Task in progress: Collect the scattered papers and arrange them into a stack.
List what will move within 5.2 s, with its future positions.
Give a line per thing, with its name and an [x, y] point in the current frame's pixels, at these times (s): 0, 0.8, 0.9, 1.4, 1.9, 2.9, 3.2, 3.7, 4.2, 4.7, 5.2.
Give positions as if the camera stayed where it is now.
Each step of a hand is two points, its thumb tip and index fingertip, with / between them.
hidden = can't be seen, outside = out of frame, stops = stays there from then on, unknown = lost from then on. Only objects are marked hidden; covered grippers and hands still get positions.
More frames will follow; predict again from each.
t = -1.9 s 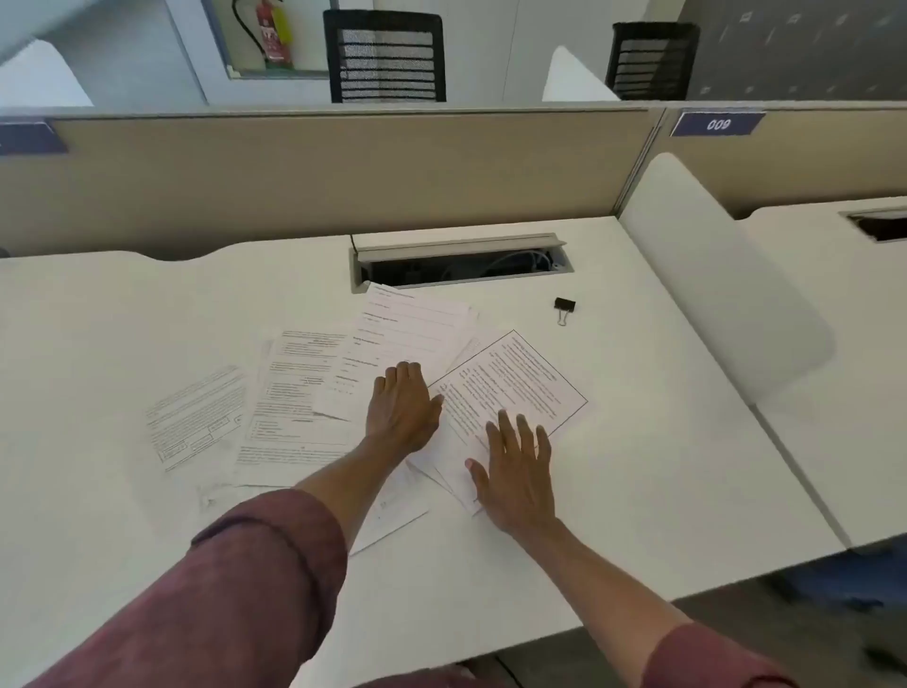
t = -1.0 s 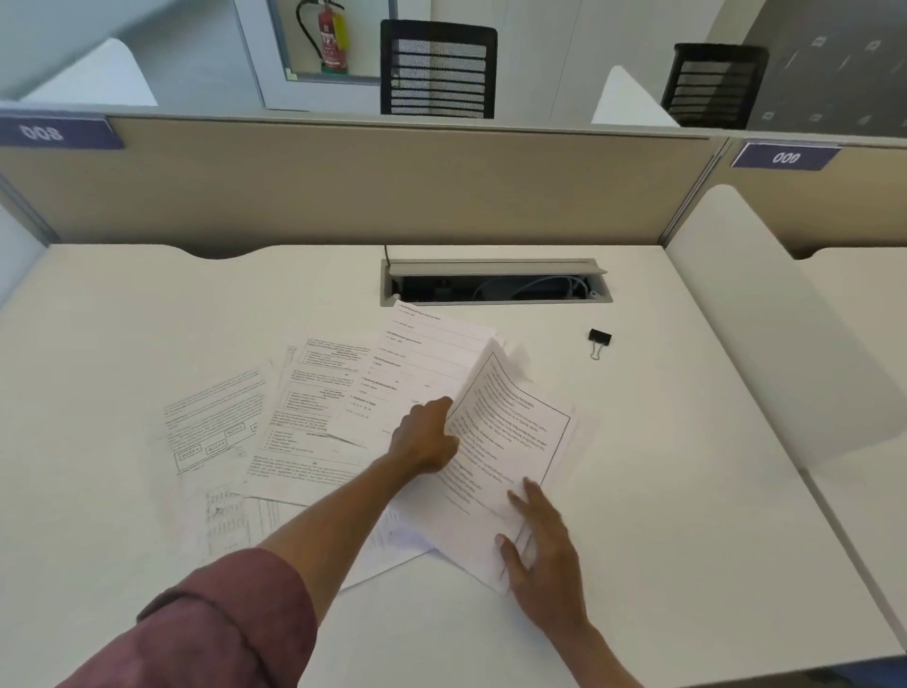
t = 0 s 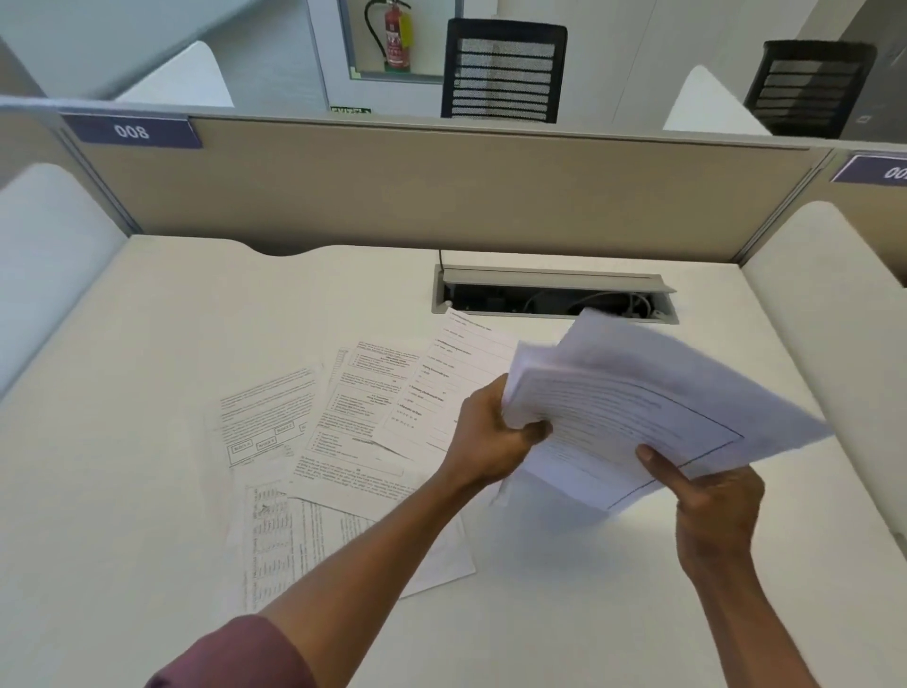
stack of papers with bordered top sheet: [631, 418] [563, 396] [543, 393] [496, 413] [499, 418] [517, 409] [476, 416] [406, 426] [408, 427] [424, 397] [493, 297]
printed form sheets with lines: [451, 386] [451, 386] [451, 386] [448, 337] [452, 336] hidden hidden hidden hidden hidden hidden
densely printed text sheets: [357, 428] [357, 428] [357, 428] [357, 428] [357, 428] [357, 428] [357, 428] [417, 534] [413, 536] hidden hidden
left hand: [547, 424]/[541, 388] [504, 381]/[496, 372] [488, 375]/[481, 367] [459, 368]/[426, 360] [475, 366]/[438, 357] [478, 357]/[474, 344] [444, 353]/[444, 346] [356, 368]/[347, 386] [364, 380]/[315, 384] [393, 365]/[392, 353] [429, 298]/[415, 275]
right hand: [639, 453]/[669, 422] [579, 411]/[601, 391] [556, 405]/[578, 386] [515, 412]/[533, 400] [517, 414]/[540, 403] [546, 395]/[573, 385] [503, 410]/[509, 386] [433, 420]/[447, 397] [424, 420]/[445, 408] [452, 400]/[474, 381] [512, 343]/[518, 320]

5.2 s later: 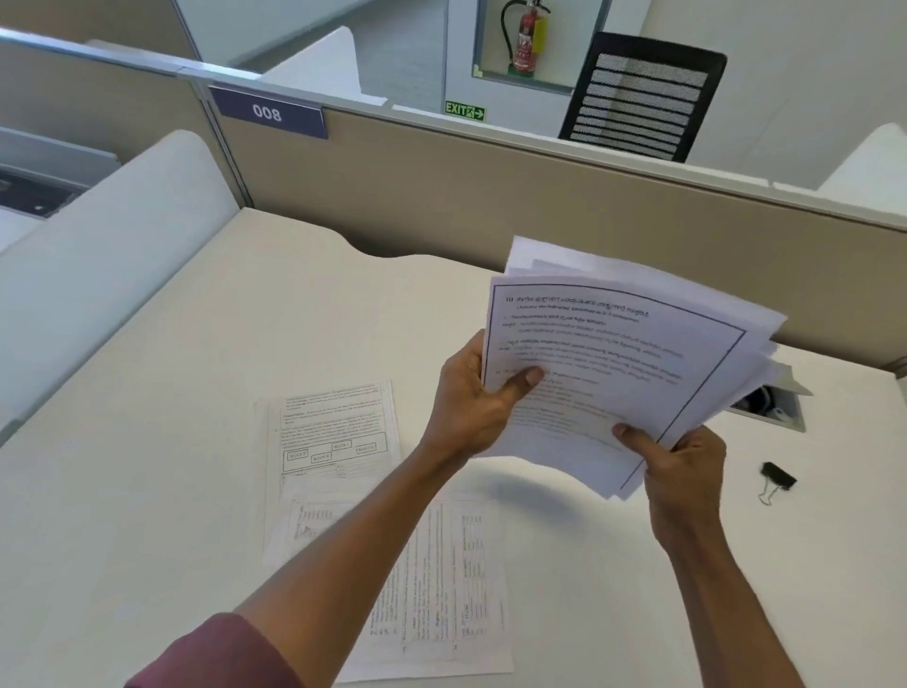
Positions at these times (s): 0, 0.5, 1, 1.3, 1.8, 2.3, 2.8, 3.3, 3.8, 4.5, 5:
stack of papers with bordered top sheet: [607, 376] [595, 413] [610, 416] [523, 427] [376, 569] [363, 600] [369, 608] [336, 542] [330, 497] [325, 500] [339, 518]
printed sheets with table: [390, 582] [390, 582] [390, 582] [390, 582] [390, 582] [268, 676] [250, 674] hidden hidden hidden hidden
printed sheets with box diagram: [333, 443] [333, 443] [333, 443] [333, 443] [333, 443] [333, 443] [333, 443] [333, 443] [333, 443] [281, 628] [300, 671]
left hand: [536, 366]/[525, 334] [533, 422]/[513, 376] [522, 416]/[524, 383] [479, 471]/[472, 435] [387, 618]/[377, 613] [355, 641]/[321, 683] [336, 650]/[298, 673] [280, 546]/[247, 559] [291, 472]/[256, 482] [283, 461]/[260, 467] [297, 479]/[290, 477]
right hand: [614, 432]/[628, 406] [599, 461]/[617, 425] [602, 451]/[625, 424] [552, 430]/[573, 382] [408, 513]/[388, 480] [393, 537]/[371, 487] [376, 569]/[374, 524] [365, 519]/[368, 476] [359, 471]/[378, 450] [363, 483]/[399, 449] [376, 497]/[406, 462]

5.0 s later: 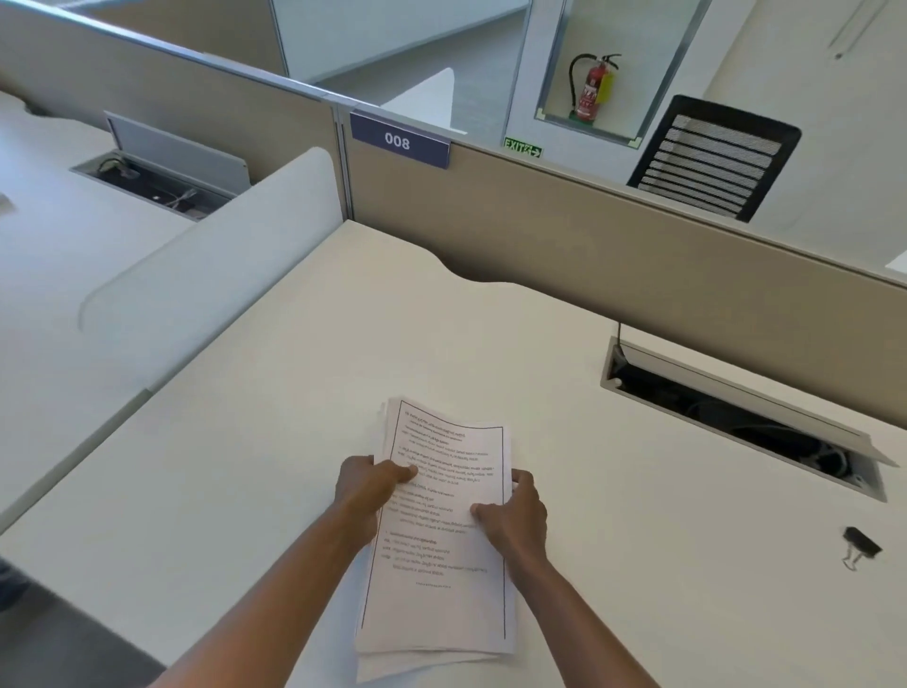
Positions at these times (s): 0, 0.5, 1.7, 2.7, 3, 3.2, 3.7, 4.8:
stack of papers with bordered top sheet: [444, 522] [522, 463] [544, 443] [563, 433] [569, 435] [568, 440] [573, 432] [586, 444]
left hand: [411, 479]/[400, 476] [483, 440]/[485, 419] [493, 438]/[498, 413] [494, 419]/[495, 407] [499, 432]/[509, 401] [498, 437]/[510, 409] [502, 437]/[503, 424] [513, 447]/[529, 426]
right hand: [479, 507]/[505, 478] [567, 489]/[589, 451] [573, 476]/[594, 462] [583, 477]/[604, 449] [587, 476]/[607, 445] [580, 483]/[602, 454] [589, 482]/[607, 457] [598, 492]/[624, 471]

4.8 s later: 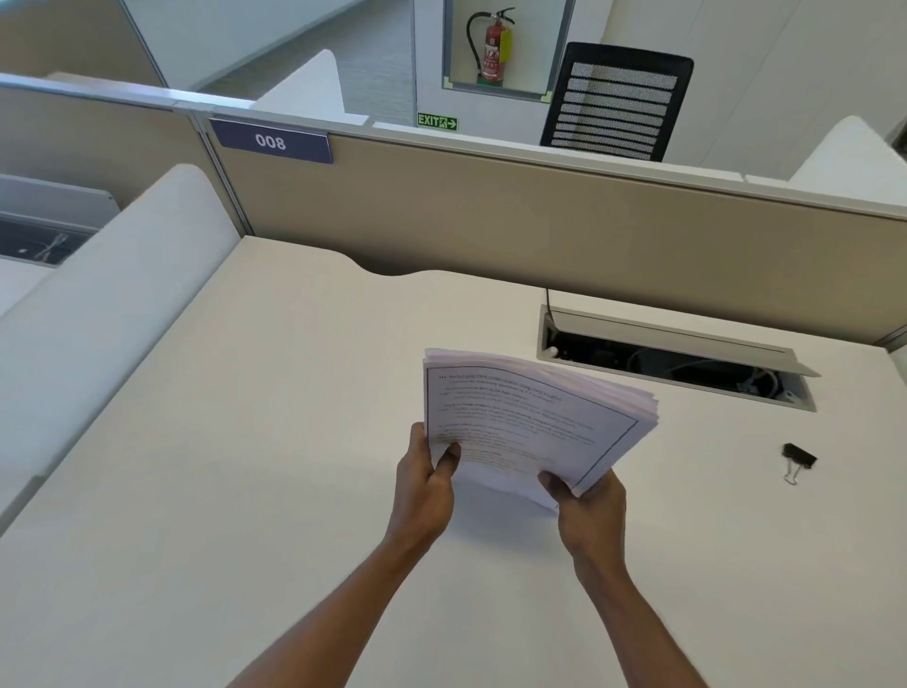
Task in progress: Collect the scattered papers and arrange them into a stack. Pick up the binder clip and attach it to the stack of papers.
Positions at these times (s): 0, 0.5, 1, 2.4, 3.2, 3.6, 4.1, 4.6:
stack of papers with bordered top sheet: [524, 426] [512, 450] [497, 511] stops
black binder clip: [798, 458] [798, 458] [798, 458] [798, 458] [798, 458] [798, 458] [788, 456] [738, 457]
left hand: [446, 450]/[454, 427] [440, 456]/[441, 444] [442, 511]/[425, 480] [462, 499]/[431, 486] [685, 593]/[656, 503] [701, 606]/[670, 509] [696, 603]/[662, 509] [666, 545]/[659, 511]
right hand: [540, 475]/[562, 447] [536, 499]/[556, 476] [524, 545]/[560, 514] [552, 538]/[567, 502] [758, 515]/[782, 491] [809, 474]/[832, 455] [785, 460]/[785, 454] [728, 449]/[737, 450]

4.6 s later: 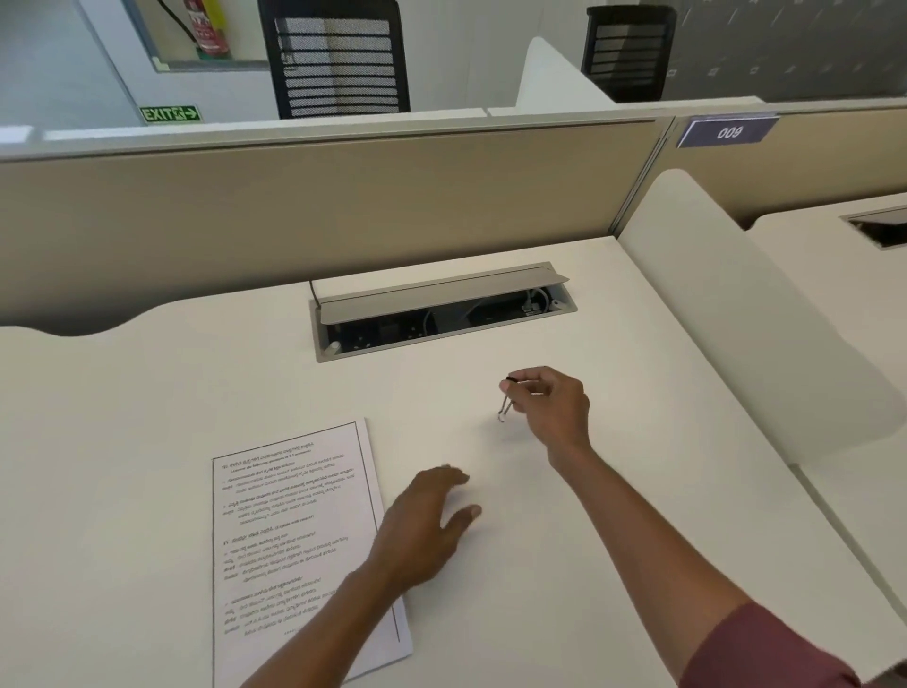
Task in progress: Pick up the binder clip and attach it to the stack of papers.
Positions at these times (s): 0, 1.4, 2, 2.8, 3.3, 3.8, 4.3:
black binder clip: [510, 389] [316, 602] [270, 623] [276, 665] [253, 639] [257, 547] [284, 508]
left hand: [474, 503]/[466, 470] [261, 630]/[273, 632] [225, 639]/[238, 636] [221, 637]/[283, 629] [247, 631]/[252, 628] [225, 558]/[226, 564] [226, 475]/[203, 497]
right hand: [502, 384]/[510, 382] [315, 583]/[307, 582] [292, 620]/[293, 613] [296, 636]/[302, 632] [274, 647]/[283, 603] [265, 536]/[273, 514] [274, 499]/[291, 483]

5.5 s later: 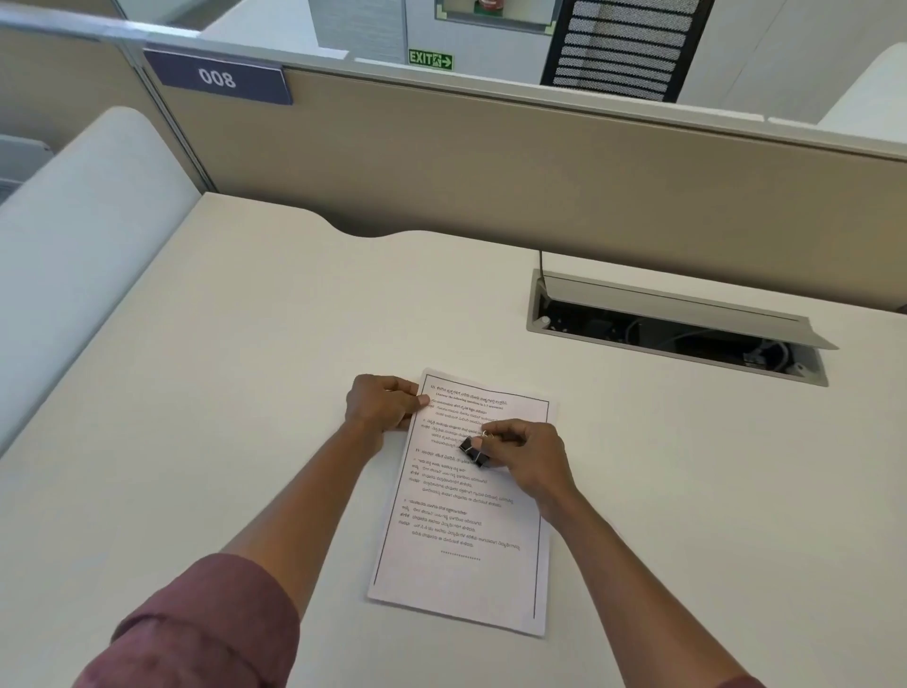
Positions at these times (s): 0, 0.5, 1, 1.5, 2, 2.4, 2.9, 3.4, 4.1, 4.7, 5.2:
black binder clip: [475, 451] [486, 431] [528, 407] [486, 393] [453, 368] [447, 369] [439, 378] [437, 380] [435, 374] [435, 377] [426, 375]
left hand: [425, 408]/[414, 402] [425, 407]/[414, 403] [424, 407]/[415, 402] [426, 408]/[416, 403] [426, 406]/[416, 401] [427, 406]/[417, 400] [427, 405]/[417, 398] [427, 405]/[417, 398] [423, 405]/[414, 401] [423, 405]/[412, 402] [402, 469]/[393, 475]
right hand: [474, 441]/[484, 433] [494, 424]/[497, 421] [541, 411]/[531, 405] [498, 399]/[502, 377] [457, 368]/[461, 351] [448, 365]/[451, 351] [440, 374]/[443, 360] [442, 384]/[439, 352] [535, 419]/[543, 404] [550, 528]/[554, 512] [545, 522]/[547, 506]

